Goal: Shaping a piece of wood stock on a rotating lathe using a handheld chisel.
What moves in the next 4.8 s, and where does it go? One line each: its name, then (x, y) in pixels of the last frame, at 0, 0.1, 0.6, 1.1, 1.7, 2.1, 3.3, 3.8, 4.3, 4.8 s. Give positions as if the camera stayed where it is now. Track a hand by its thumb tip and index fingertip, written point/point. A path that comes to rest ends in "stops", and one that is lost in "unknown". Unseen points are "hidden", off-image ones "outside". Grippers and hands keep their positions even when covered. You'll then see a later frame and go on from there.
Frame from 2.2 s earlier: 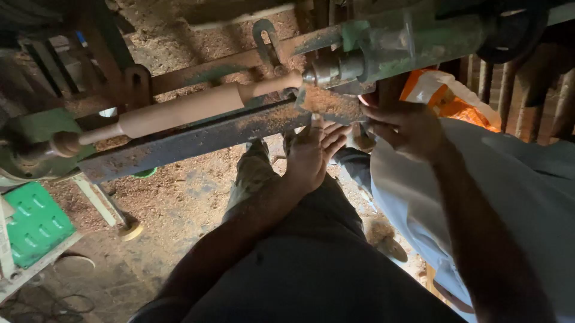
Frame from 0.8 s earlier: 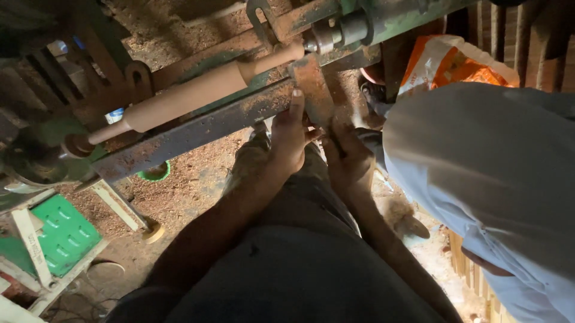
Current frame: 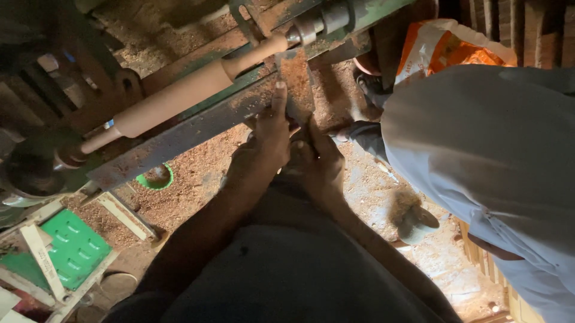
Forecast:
wide flat steel chisel: (299, 97) (297, 97) (297, 110) (297, 111) (291, 99) (291, 100) (280, 105) (285, 102) (281, 99) (274, 91)
left hand: (278, 88)/(289, 107) (275, 88)/(288, 106) (306, 131)/(315, 116) (305, 124)/(313, 114) (299, 106)/(311, 110) (300, 109)/(310, 110) (296, 123)/(296, 120) (296, 117)/(305, 115) (295, 116)/(303, 112) (282, 105)/(295, 105)
right hand: (301, 142)/(313, 119) (299, 143)/(311, 117) (293, 168)/(305, 131) (298, 154)/(298, 131) (295, 146)/(289, 129) (293, 146)/(286, 131) (293, 156)/(282, 150) (292, 148)/(287, 126) (292, 145)/(279, 126) (284, 135)/(277, 115)

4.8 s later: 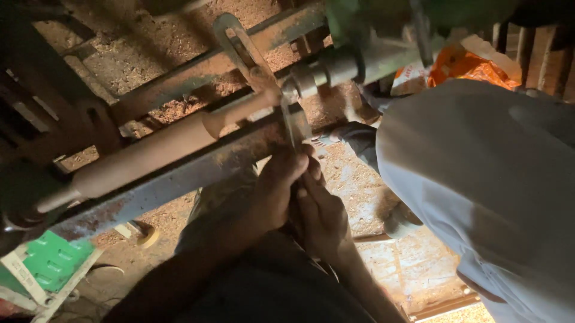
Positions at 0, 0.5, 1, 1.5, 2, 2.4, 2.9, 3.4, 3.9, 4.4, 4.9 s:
wide flat steel chisel: (293, 144) (308, 149) (314, 146) (317, 144) (321, 144) (321, 144) (317, 139) (321, 143) (313, 136) stops
left hand: (301, 159)/(312, 155) (299, 149)/(309, 150) (293, 140)/(300, 142) (294, 146)/(299, 146) (298, 145)/(301, 142) (300, 144)/(306, 141) (293, 144)/(300, 140) (292, 147)/(308, 147) (282, 143)/(308, 143) (281, 141)/(306, 144) (280, 136)/(311, 145)
right hand: (303, 191)/(295, 168) (336, 186)/(327, 163) (342, 167)/(348, 164) (355, 165)/(366, 159) (351, 165)/(354, 159) (347, 165)/(351, 160) (347, 166)/(356, 154) (346, 151)/(355, 148) (333, 144)/(344, 144) (333, 143)/(345, 149) (327, 150)/(338, 150)

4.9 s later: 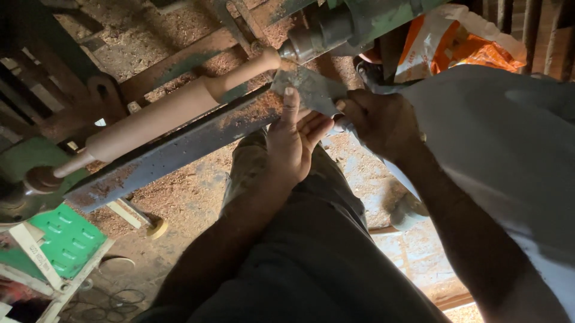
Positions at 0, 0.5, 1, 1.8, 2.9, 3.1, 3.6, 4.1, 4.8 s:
left hand: (286, 95)/(316, 107) (291, 94)/(318, 106) (294, 93)/(319, 100) (292, 85)/(317, 91) (299, 80)/(320, 88) (301, 78)/(322, 94) (299, 80)/(318, 95) (293, 83)/(313, 95) (288, 88)/(300, 110)
right hand: (335, 105)/(345, 107) (338, 107)/(343, 108) (338, 111)/(345, 121) (330, 116)/(329, 126) (331, 119)/(322, 136) (329, 120)/(319, 133) (328, 121)/(319, 137) (327, 120)/(321, 135) (327, 114)/(326, 120)

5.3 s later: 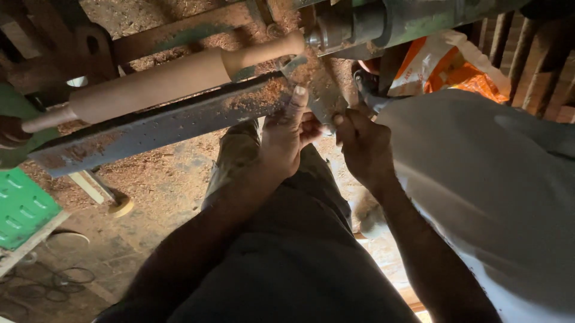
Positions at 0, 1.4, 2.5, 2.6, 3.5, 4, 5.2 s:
wide flat steel chisel: (323, 96) (318, 91) (315, 89) (315, 86) (302, 87) (251, 146) outside
left hand: (304, 96)/(314, 114) (295, 98)/(313, 106) (297, 71)/(306, 91) (296, 75)/(302, 98) (288, 121)/(285, 80) (191, 141)/(193, 127) outside
right hand: (340, 115)/(339, 128) (340, 102)/(340, 108) (322, 118)/(318, 129) (321, 116)/(319, 130) (307, 130)/(312, 120) (271, 164)/(278, 161) outside

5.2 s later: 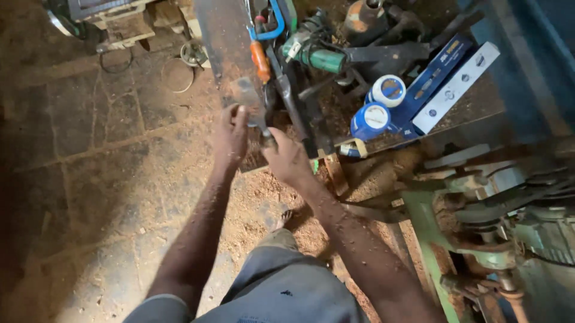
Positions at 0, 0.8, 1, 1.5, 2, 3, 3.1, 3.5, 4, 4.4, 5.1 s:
long narrow dark chisel: (284, 88) (313, 130) (360, 225) outside outside outside outside outside outside outside outside
left hand: (243, 110)/(236, 105) (297, 129)/(304, 121) (308, 213)/(317, 208) outside outside outside outside outside outside outside outside
right hand: (268, 147)/(273, 129) (308, 177)/(319, 160) (374, 284)/(379, 260) outside outside outside outside outside outside outside outside

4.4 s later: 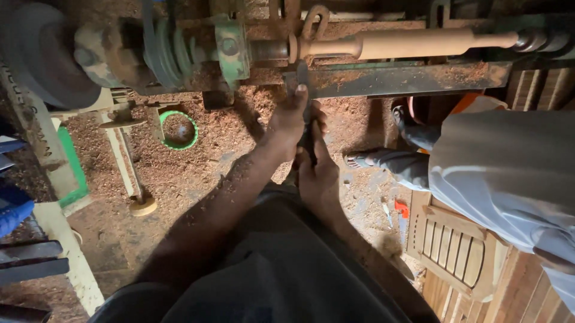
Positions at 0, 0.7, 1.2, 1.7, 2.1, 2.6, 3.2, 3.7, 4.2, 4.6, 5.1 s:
long narrow dark chisel: (306, 118) (313, 121) (315, 122) (317, 119) (313, 120) (315, 123) (312, 121) (311, 124) (309, 119) (314, 127) (237, 178)
left hand: (299, 87)/(316, 108) (303, 89)/(320, 106) (310, 91)/(323, 115) (306, 91)/(321, 109) (302, 90)/(321, 111) (304, 93)/(319, 109) (302, 91)/(321, 117) (304, 95)/(317, 106) (300, 90)/(319, 116) (307, 95)/(321, 117) (197, 156)/(217, 154)
right hand: (303, 152)/(318, 124) (314, 150)/(327, 117) (308, 157)/(325, 127) (316, 154)/(327, 126) (316, 153)/(326, 123) (314, 155)/(327, 126) (312, 154)/(324, 121) (313, 158)/(327, 128) (307, 154)/(321, 124) (309, 160)/(323, 131) (278, 210)/(283, 184)

